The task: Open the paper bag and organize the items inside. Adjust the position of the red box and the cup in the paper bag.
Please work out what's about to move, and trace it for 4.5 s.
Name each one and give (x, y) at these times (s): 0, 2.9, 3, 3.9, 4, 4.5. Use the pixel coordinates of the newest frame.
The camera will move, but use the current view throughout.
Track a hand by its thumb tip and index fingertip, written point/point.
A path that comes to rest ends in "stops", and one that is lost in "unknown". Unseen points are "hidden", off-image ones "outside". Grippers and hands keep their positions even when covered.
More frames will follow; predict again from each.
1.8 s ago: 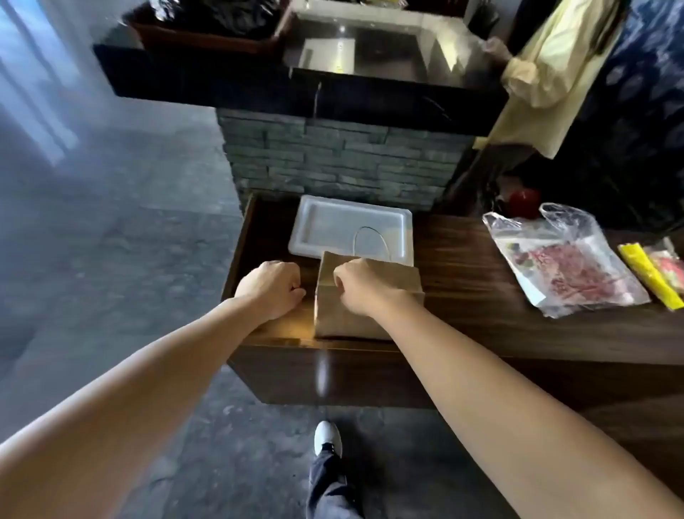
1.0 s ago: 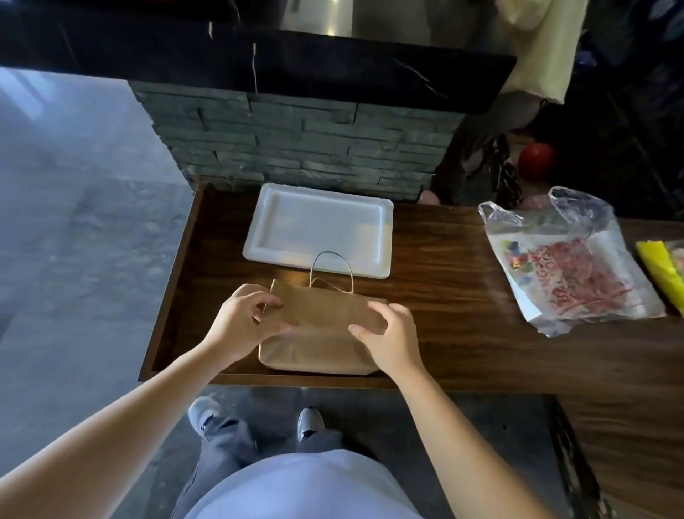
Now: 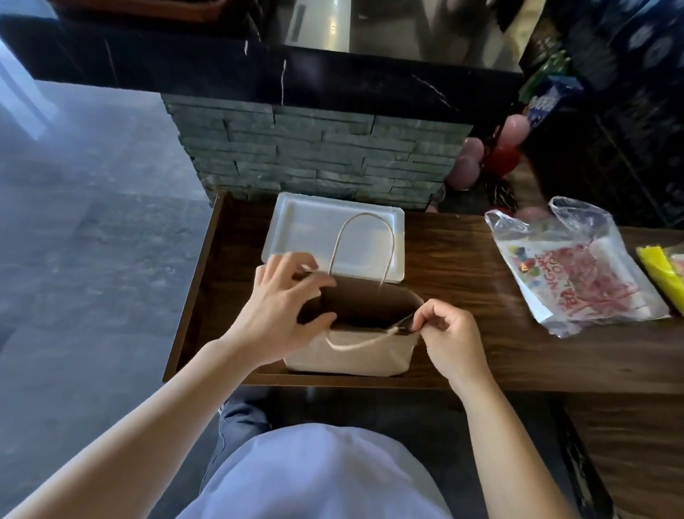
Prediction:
small red box: hidden (321, 305) (321, 305) (335, 326) (337, 324) (338, 318)

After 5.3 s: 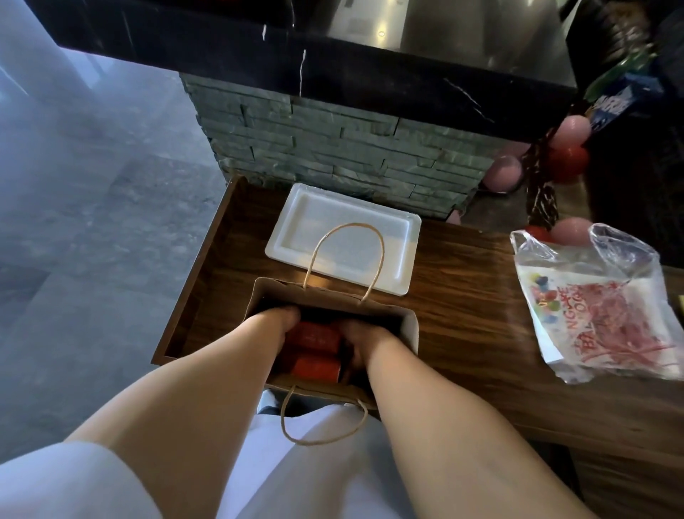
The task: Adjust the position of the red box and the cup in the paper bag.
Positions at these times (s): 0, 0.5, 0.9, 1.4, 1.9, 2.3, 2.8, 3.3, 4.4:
brown paper bag: (329, 340) (328, 350) (325, 353) (326, 356) (324, 349) (322, 349) (321, 350) (324, 343) (317, 349)
small red box: (315, 368) (314, 368) (311, 371) (311, 368) (314, 366) (310, 352) (311, 351) (306, 358) (298, 359)
small red box: (315, 338) (315, 337) (320, 341) (320, 334) (320, 332) (323, 321) (322, 317) hidden (317, 310)
left hand: (315, 300)/(307, 317) (317, 303)/(312, 322) (299, 331)/(307, 325) (305, 333)/(314, 329) (319, 292)/(318, 310) (315, 311)/(306, 326) (313, 305)/(308, 323) (308, 308)/(297, 306) (302, 324)/(297, 321)
right hand: (324, 311)/(321, 324) (322, 307)/(323, 321) (328, 306)/(322, 318) (320, 313)/(316, 322) (330, 298)/(328, 315) (329, 302)/(328, 330) (336, 308)/(335, 339) (311, 312)/(329, 302) (312, 312)/(318, 309)

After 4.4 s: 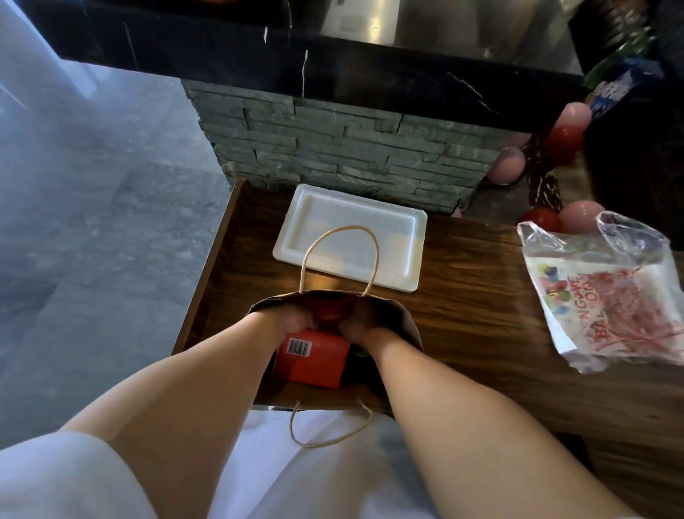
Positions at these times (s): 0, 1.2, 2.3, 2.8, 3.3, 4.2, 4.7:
brown paper bag: (331, 349) (335, 330) (330, 327) (338, 327) (340, 337) stops
small red box: (312, 360) hidden (326, 355) (334, 353) (329, 357) hidden hidden
small red box: (329, 310) (313, 309) (306, 306) (322, 306) (330, 314) (339, 337) (335, 332)
left hand: (315, 325)/(310, 322) (329, 357)/(324, 338) (326, 347)/(322, 334) (322, 337)/(317, 338) (336, 344)/(318, 333) (322, 339)/(329, 334) (324, 302)/(325, 315)
right hand: (325, 313)/(329, 309) (333, 292)/(335, 283) (319, 315)/(325, 299) (333, 319)/(340, 298) (339, 325)/(341, 311) (354, 328)/(352, 318) (347, 298)/(347, 308)

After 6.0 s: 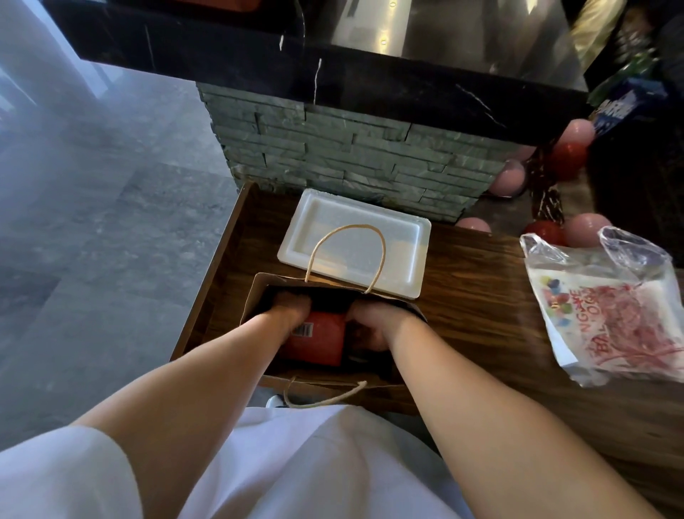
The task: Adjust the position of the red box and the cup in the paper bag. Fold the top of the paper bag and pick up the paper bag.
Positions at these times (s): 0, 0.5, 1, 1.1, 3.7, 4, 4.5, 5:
brown paper bag: (329, 332) (346, 303) (339, 326) (338, 336) (350, 334) (349, 339) (351, 334) (352, 331)
small red box: (315, 338) (333, 318) (326, 320) (323, 326) (333, 322) (333, 322) (333, 322) hidden
cup with round gold lid: (362, 337) (366, 325) (364, 333) (362, 334) (377, 347) (377, 347) hidden hidden
left hand: (307, 296)/(307, 295) (319, 322)/(317, 318) (345, 323)/(331, 324) (343, 327)/(336, 328) (205, 354)/(226, 325) (289, 386)/(301, 355) (290, 347)/(300, 327) (304, 309)/(278, 314)
right hand: (342, 319)/(333, 316) (356, 305)/(356, 297) (361, 317)/(359, 302) (362, 311)/(360, 307) (467, 398)/(451, 362) (396, 384)/(394, 354) (395, 351)/(391, 333) (393, 325)/(416, 319)

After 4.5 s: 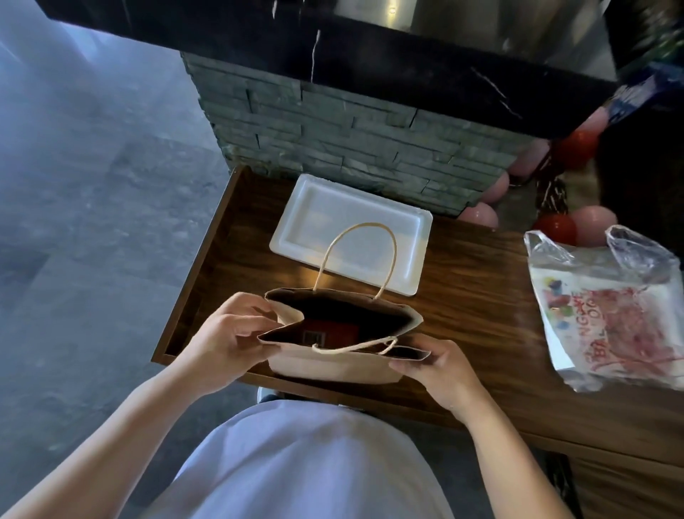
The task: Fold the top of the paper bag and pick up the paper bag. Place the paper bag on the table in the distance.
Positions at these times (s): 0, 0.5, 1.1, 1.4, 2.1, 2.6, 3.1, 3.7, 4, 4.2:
brown paper bag: (342, 338) (344, 334) (341, 344) (336, 344) (342, 348) (343, 346) (349, 345) (113, 424) outside outside
left hand: (277, 351)/(289, 330) (293, 312)/(265, 316) (324, 369)/(331, 350) (310, 344)/(311, 335) (336, 348)/(335, 342) (290, 345)/(296, 328) (298, 329)/(304, 318) outside outside unknown
right hand: (388, 359)/(384, 340) (387, 331)/(411, 325) (353, 353)/(361, 344) (357, 344)/(358, 338) (346, 344)/(343, 340) (391, 346)/(387, 339) (387, 330)/(391, 325) (147, 381)/(139, 374) outside outside

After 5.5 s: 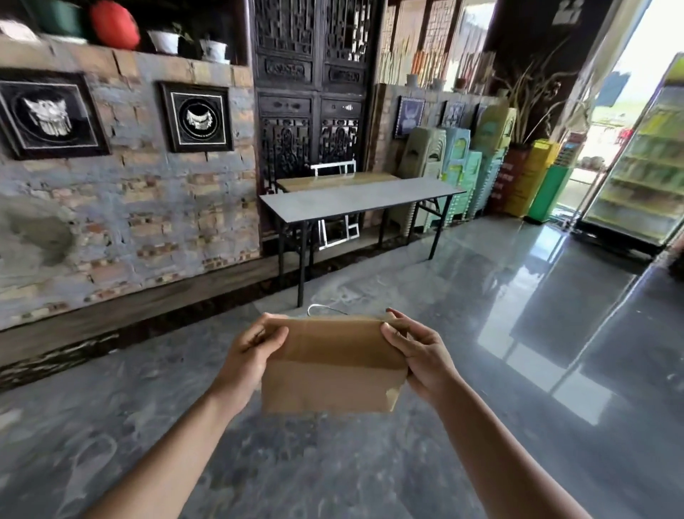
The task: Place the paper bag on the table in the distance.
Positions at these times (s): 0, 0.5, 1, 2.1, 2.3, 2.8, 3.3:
brown paper bag: (333, 364) (342, 239) (349, 195) (330, 184) stops
left hand: (288, 331)/(294, 328) (320, 222)/(323, 217) (333, 187)/(336, 183) (319, 183)/(318, 184) stops
right hand: (383, 328)/(380, 328) (367, 232)/(366, 225) (365, 189)/(364, 185) (334, 178)/(334, 178) (336, 181)/(335, 181) (331, 183)/(331, 184) (339, 183)/(337, 184)

